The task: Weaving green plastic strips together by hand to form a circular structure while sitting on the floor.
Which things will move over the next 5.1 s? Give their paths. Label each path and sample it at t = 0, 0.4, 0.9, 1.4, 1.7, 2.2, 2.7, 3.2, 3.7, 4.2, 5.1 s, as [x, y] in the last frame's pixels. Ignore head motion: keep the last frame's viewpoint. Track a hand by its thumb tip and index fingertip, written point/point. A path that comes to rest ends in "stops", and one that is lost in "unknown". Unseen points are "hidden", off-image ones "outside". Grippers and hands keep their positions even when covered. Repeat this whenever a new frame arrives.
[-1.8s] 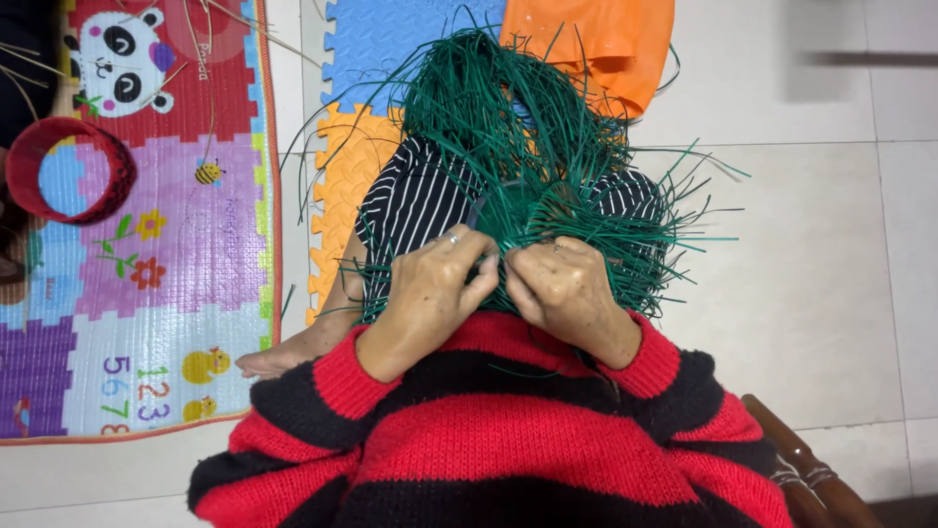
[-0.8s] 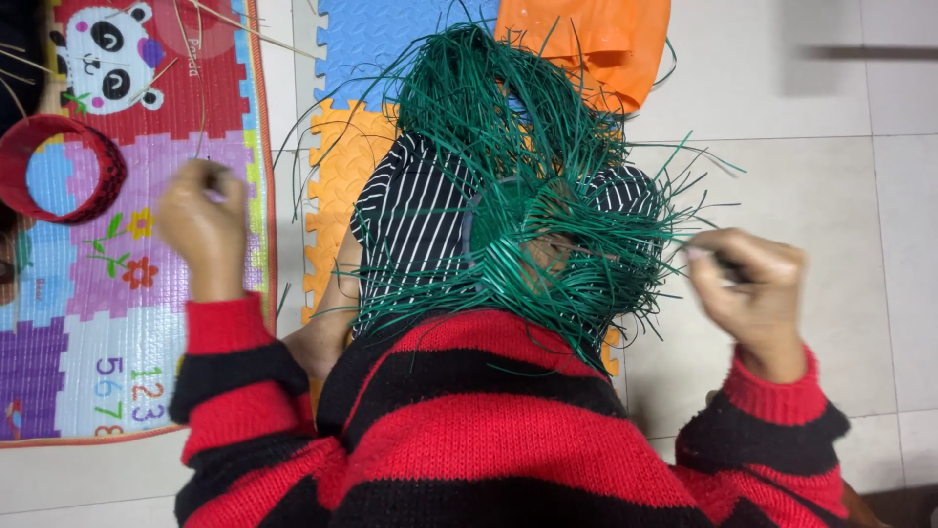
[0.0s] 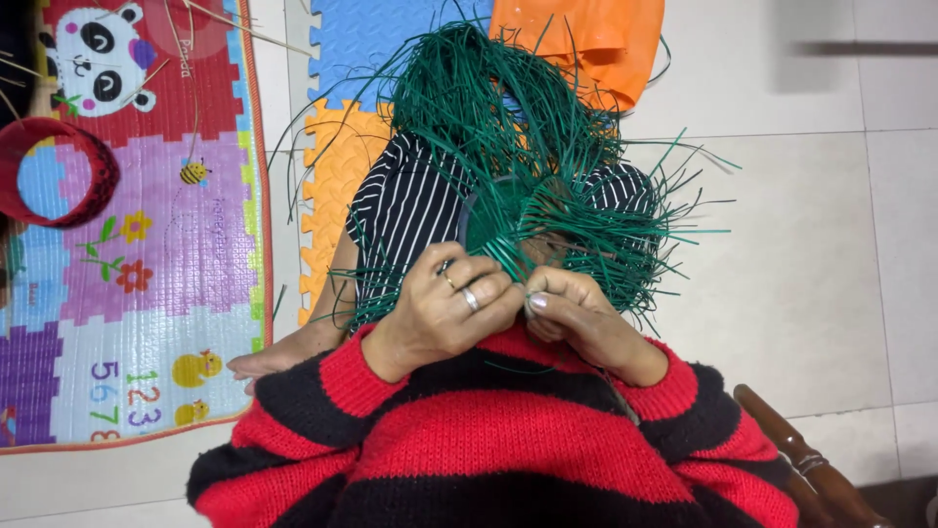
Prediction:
single green plastic strip: [525, 298] [514, 261] [523, 279] [528, 301] [503, 279] [704, 274] [542, 244] [525, 317] [488, 302] [446, 228] [474, 261]
left hand: [524, 300]/[518, 291] [326, 187]/[329, 188] [297, 209]/[297, 204] [522, 302]/[523, 304] [439, 238]/[441, 237] [235, 184]/[244, 180] [525, 265]/[538, 251] [517, 324]/[517, 325] [388, 247]/[392, 250] [266, 181]/[265, 160] [344, 211]/[347, 208]
right hand: [536, 295]/[529, 315] [600, 295]/[588, 312] [615, 306]/[613, 315] [522, 308]/[554, 323] [557, 308]/[562, 317] [909, 273]/[896, 258] [525, 276]/[523, 270] [523, 318]/[527, 307] [582, 355]/[602, 379] [628, 309]/[640, 328] [586, 309]/[583, 331]

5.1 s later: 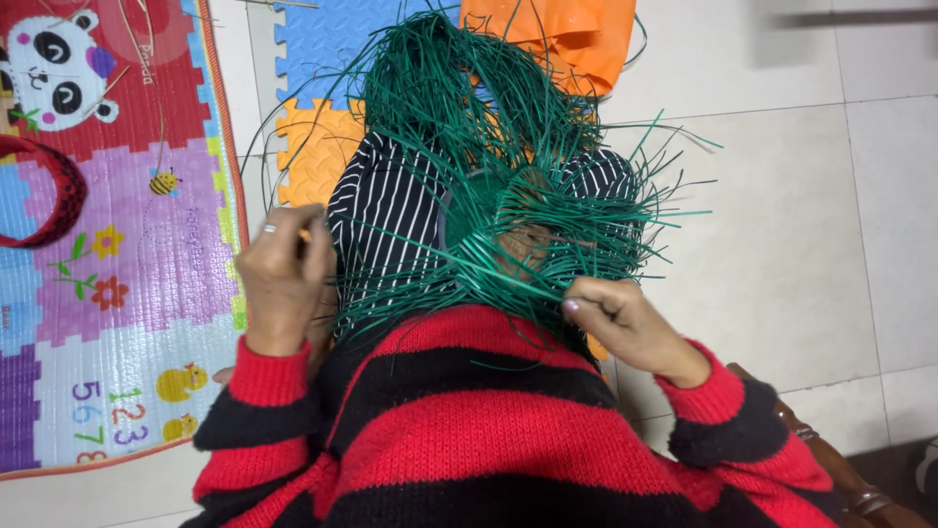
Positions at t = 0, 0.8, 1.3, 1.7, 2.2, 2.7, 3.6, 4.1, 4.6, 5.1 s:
single green plastic strip: [454, 258] [438, 212] [484, 184] [584, 178] [434, 253] [462, 231] [562, 215] [456, 243] [440, 251] [423, 255]
left hand: [316, 213]/[319, 210] [59, 262]/[73, 261] [95, 240]/[101, 249] [272, 257]/[272, 243] [412, 265]/[415, 265] [368, 247]/[369, 248] [327, 285]/[338, 287] [412, 261]/[419, 258] [371, 282]/[380, 281] [323, 294]/[327, 286]
right hand: [570, 301]/[568, 323] [821, 178]/[809, 183] outside unknown

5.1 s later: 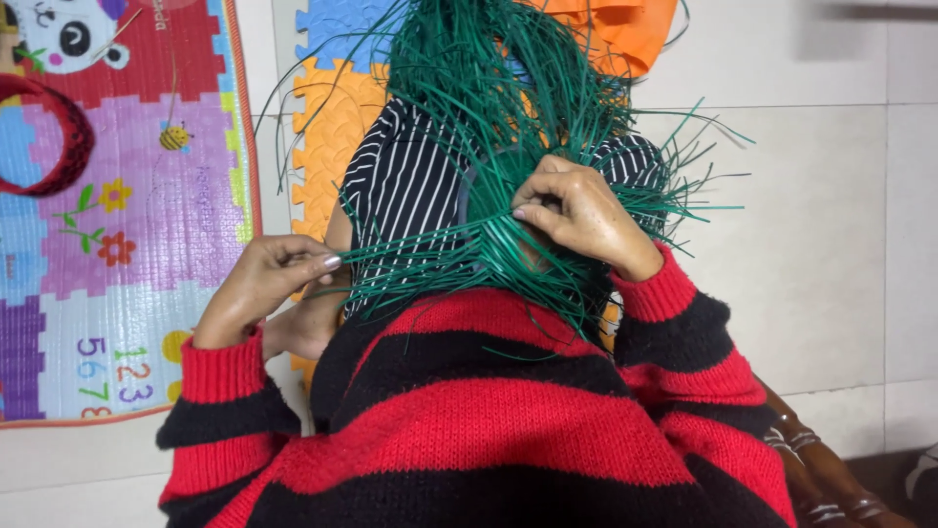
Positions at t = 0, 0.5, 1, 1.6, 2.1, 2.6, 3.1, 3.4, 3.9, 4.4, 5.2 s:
left hand: [333, 268]/[337, 260] [302, 277]/[306, 269] [294, 279]/[301, 271] [344, 229]/[349, 224] [422, 251]/[410, 255] [413, 248]/[410, 248] [476, 238]/[467, 224] [475, 223]/[475, 222] stops
right hand: [521, 216]/[520, 211] [525, 206]/[522, 204] [521, 205]/[520, 205] [521, 208]/[520, 204] [524, 208]/[523, 204] [522, 209]/[521, 204] [522, 209]/[520, 204] [519, 207]/[520, 202] [519, 203]/[521, 201] [523, 223]/[524, 196] [487, 213]/[495, 211]

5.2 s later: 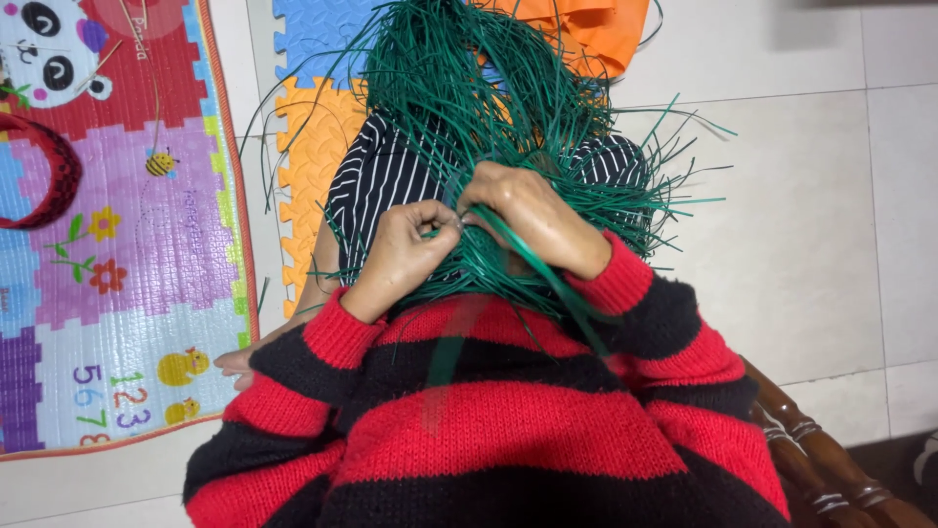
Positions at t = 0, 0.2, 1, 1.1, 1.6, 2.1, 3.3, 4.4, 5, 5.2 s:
left hand: [449, 231]/[459, 225] [452, 230]/[459, 226] [465, 232]/[466, 227] [462, 231]/[463, 227] [458, 227]/[463, 228] [465, 219]/[462, 232] [479, 223]/[473, 234] [485, 222]/[478, 230] [477, 221]/[473, 233] [476, 216]/[472, 231]
right hand: [464, 219]/[471, 217] [460, 214]/[478, 203] [462, 211]/[470, 209] [466, 218]/[481, 217] [480, 225]/[479, 229] [480, 210]/[482, 212] [485, 205]/[483, 206] [499, 269]/[511, 258] [751, 306]/[736, 307] [794, 319]/[785, 318]

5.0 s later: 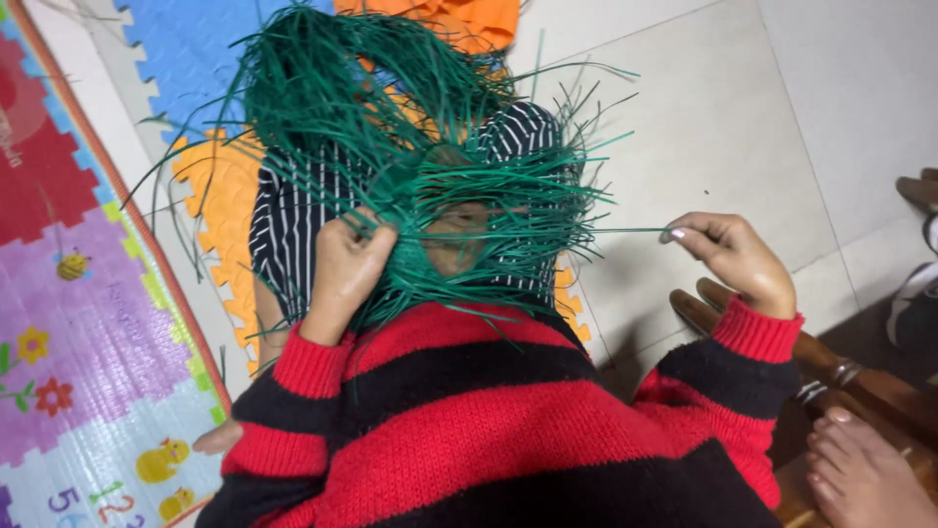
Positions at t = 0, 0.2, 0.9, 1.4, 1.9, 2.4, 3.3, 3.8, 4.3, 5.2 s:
bundle of loose green plastic strips: [352, 70] [352, 70] [352, 70] [352, 70] [352, 70] [352, 70] [352, 70] [343, 76] [358, 18] [363, 41]
circular green weaving on a round form: [425, 224] [420, 223] [432, 223] [428, 222] [426, 225] [425, 225] [433, 251] [423, 237] stops
left hand: [382, 232]/[383, 245] [380, 228]/[381, 244] [395, 241]/[391, 248] [363, 200]/[374, 246] [399, 249]/[390, 267] [393, 241]/[395, 257] [271, 198]/[332, 247] [263, 92]/[272, 111] [277, 100]/[258, 35] [243, 116]/[250, 108]
right hand: [679, 236]/[667, 240] [725, 235]/[717, 237] [427, 289]/[425, 261] [412, 299]/[420, 291] [411, 238]/[390, 228] [427, 253]/[432, 249] [455, 343]/[447, 315] outside/[381, 11] [353, 36]/[358, 6] [381, 51]/[383, 21]

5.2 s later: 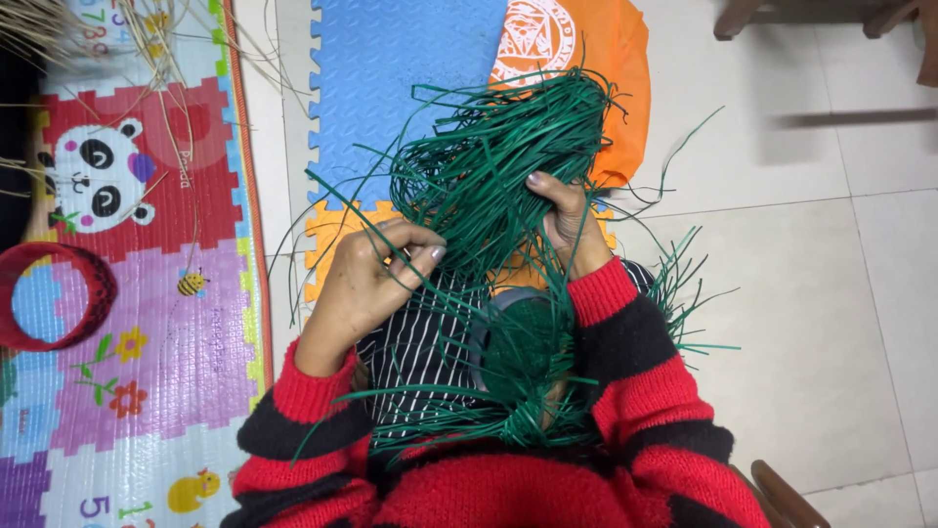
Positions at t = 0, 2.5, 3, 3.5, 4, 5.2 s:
bundle of loose green plastic strips: [506, 161] [466, 132] [466, 161] stops
single green plastic strip: [418, 252] [274, 309] [482, 274] [485, 232] [494, 232] [532, 381]
left hand: [435, 255]/[441, 246] outside [469, 284]/[468, 285] [434, 290]/[429, 301] [268, 364]/[268, 368] [408, 361]/[409, 357]
right hand: [532, 185]/[537, 158] [523, 179]/[517, 171] [500, 272]/[492, 269] [555, 168]/[549, 169] [729, 117]/[718, 118] [663, 406]/[657, 413]

